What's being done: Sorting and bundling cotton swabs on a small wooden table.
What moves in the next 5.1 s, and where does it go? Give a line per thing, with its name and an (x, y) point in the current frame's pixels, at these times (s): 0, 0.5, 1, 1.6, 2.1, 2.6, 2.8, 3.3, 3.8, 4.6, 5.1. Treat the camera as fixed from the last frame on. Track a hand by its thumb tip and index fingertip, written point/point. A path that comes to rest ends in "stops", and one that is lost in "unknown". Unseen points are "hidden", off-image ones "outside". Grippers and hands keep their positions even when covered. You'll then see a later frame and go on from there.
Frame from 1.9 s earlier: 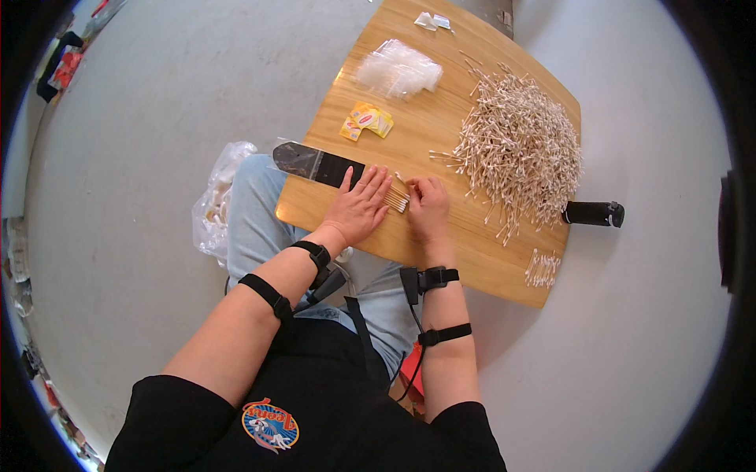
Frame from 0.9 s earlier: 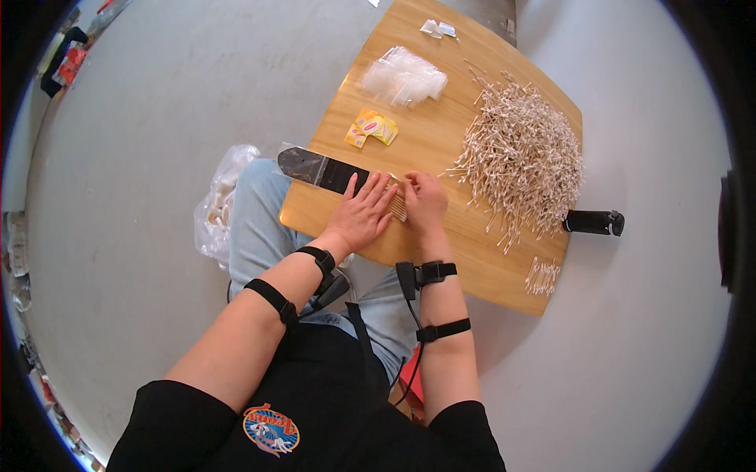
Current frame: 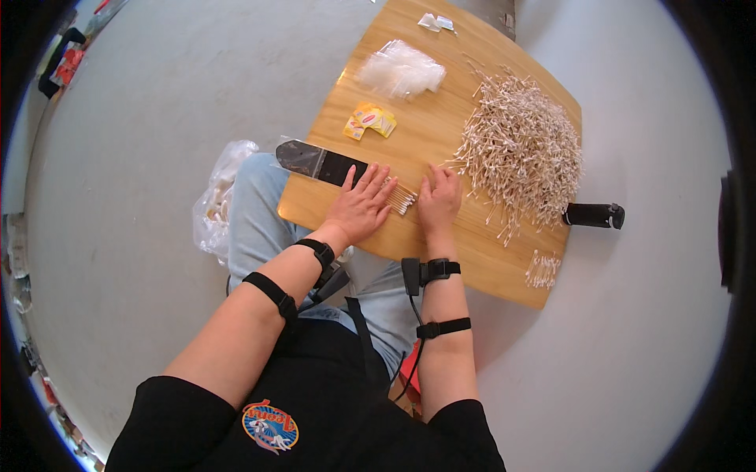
right hand: (423, 178)/(427, 168) (421, 187)/(421, 181) (411, 181)/(414, 180) (413, 185)/(413, 183) (411, 190)/(412, 187) (411, 187)/(408, 187) (409, 187)/(408, 187) (385, 214)/(406, 191) (388, 207)/(408, 182) (399, 203)/(415, 182) (414, 216)/(410, 207)

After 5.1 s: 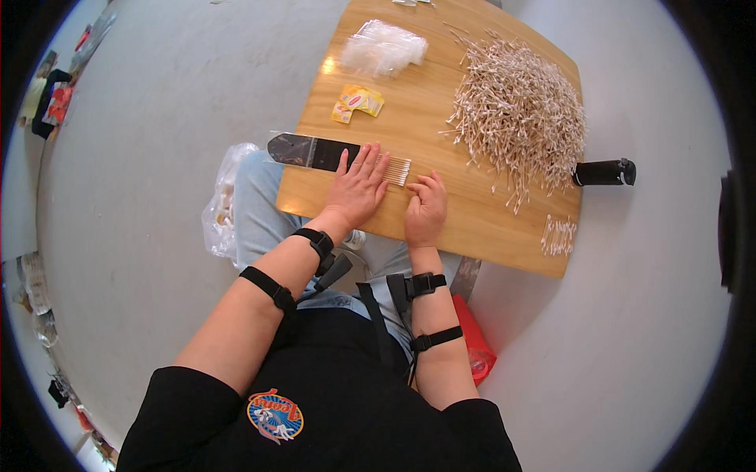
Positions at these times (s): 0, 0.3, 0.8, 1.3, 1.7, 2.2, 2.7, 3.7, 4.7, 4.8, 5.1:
neat row of cotton swabs: (395, 171) (395, 171) (395, 172) (395, 172) (395, 173) (395, 174) (393, 168) (363, 163) (317, 149) (316, 150) (317, 155)
right hand: (417, 194)/(411, 185) (414, 193)/(408, 188) (415, 193)/(409, 183) (413, 193)/(409, 178) (411, 191)/(410, 175) (409, 187)/(411, 171) (394, 185)/(407, 158) (376, 180)/(387, 150) (320, 169)/(333, 141) (319, 169)/(333, 141) (326, 172)/(345, 142)

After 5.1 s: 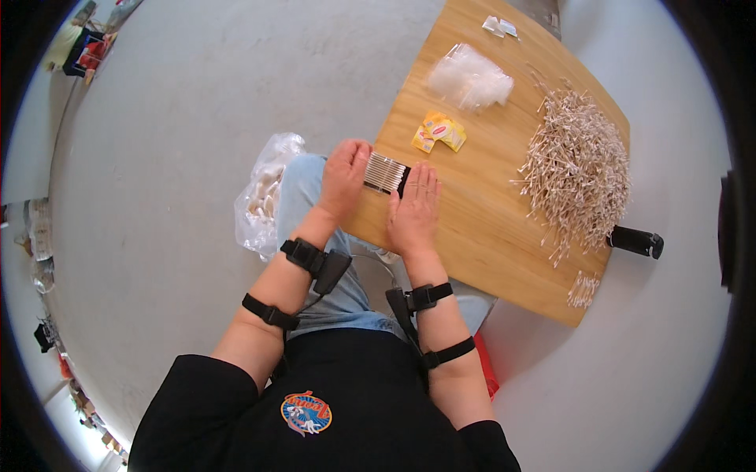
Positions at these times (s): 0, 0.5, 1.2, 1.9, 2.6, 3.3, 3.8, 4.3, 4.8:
yellow paper label: hidden hidden (439, 131) (400, 172) (386, 178) hidden hidden (381, 173) (381, 173)
loose handful of cotton swabs: hidden hidden hidden hidden hidden hidden (540, 166) (541, 175) (501, 189)
right hand: (389, 192)/(414, 166) (376, 196)/(409, 167) (433, 134)/(450, 130) (413, 170)/(417, 171) (397, 174)/(401, 173) (381, 164)/(388, 162) (490, 165)/(514, 152) (514, 185)/(517, 166) (485, 212)/(486, 192)

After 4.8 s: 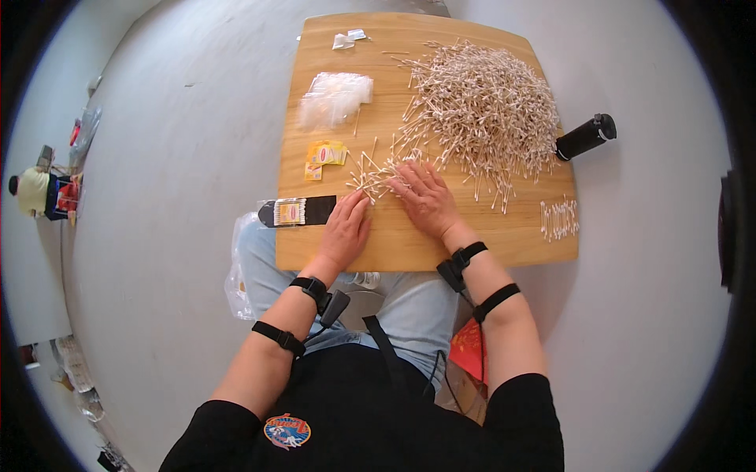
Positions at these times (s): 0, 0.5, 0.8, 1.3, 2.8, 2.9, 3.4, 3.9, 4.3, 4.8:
left hand: (367, 219)/(366, 198) (375, 210)/(372, 200) (365, 217)/(364, 213) (366, 218)/(366, 214) (371, 221)/(366, 218) (371, 221)/(367, 218) (356, 216)/(357, 214) (354, 215)/(350, 212) (347, 209)/(343, 208) (362, 209)/(358, 209)
right hand: (403, 201)/(392, 183) (396, 211)/(399, 204) (396, 198)/(397, 187) (379, 219)/(382, 215) (383, 219)/(387, 217) (383, 220)/(387, 217) (385, 220)/(387, 218) (381, 219)/(385, 218) (381, 216)/(384, 216) (379, 222)/(381, 220)

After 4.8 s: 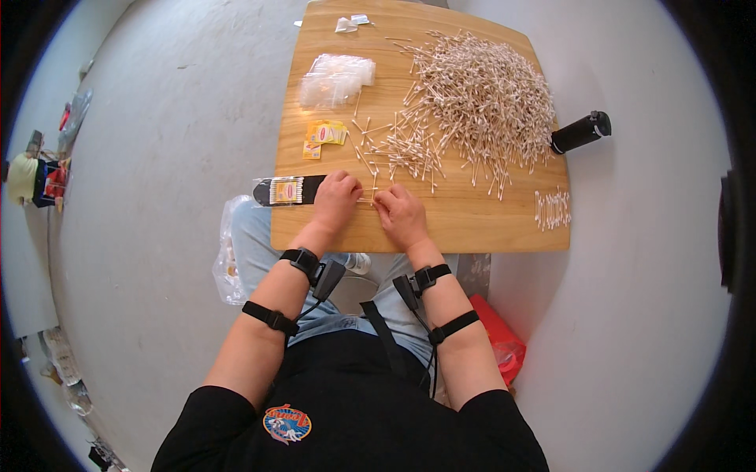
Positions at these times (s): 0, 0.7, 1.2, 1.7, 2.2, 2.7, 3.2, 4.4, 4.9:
small bunch of cotton swabs: (365, 199) (376, 202) (373, 207) (371, 207) (371, 211) (372, 218) (374, 219) stops
single cotton swab: hidden hidden hidden hidden hidden hidden hidden (369, 160) (360, 177)
left hand: (360, 190)/(355, 190) (369, 202)/(363, 199) (368, 201)/(362, 199) (368, 201)/(362, 199) (367, 210)/(363, 206) (369, 223)/(368, 199) (371, 228)/(369, 199) stops
right hand: (377, 204)/(379, 201) (383, 214)/(383, 209) (383, 226)/(381, 208) (371, 231)/(377, 198) (369, 247)/(376, 210) (368, 245)/(375, 209) (375, 232)/(380, 205) (383, 175)/(386, 170) (392, 189)/(386, 172)

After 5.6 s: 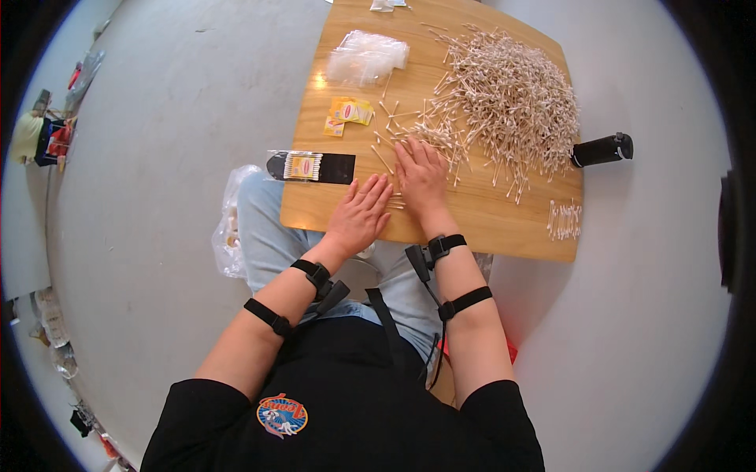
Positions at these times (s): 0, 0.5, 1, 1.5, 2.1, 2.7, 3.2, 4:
single cotton swab: (382, 159) (382, 159) (382, 159) (382, 159) (382, 159) (382, 159) (348, 160) (347, 166)
right hand: (402, 163)/(400, 144) (390, 165)/(396, 157) (395, 163)/(402, 162) (398, 173)/(403, 171) (433, 198)/(437, 194) (397, 168)/(399, 165) (357, 162)/(359, 152) (351, 167)/(352, 159)

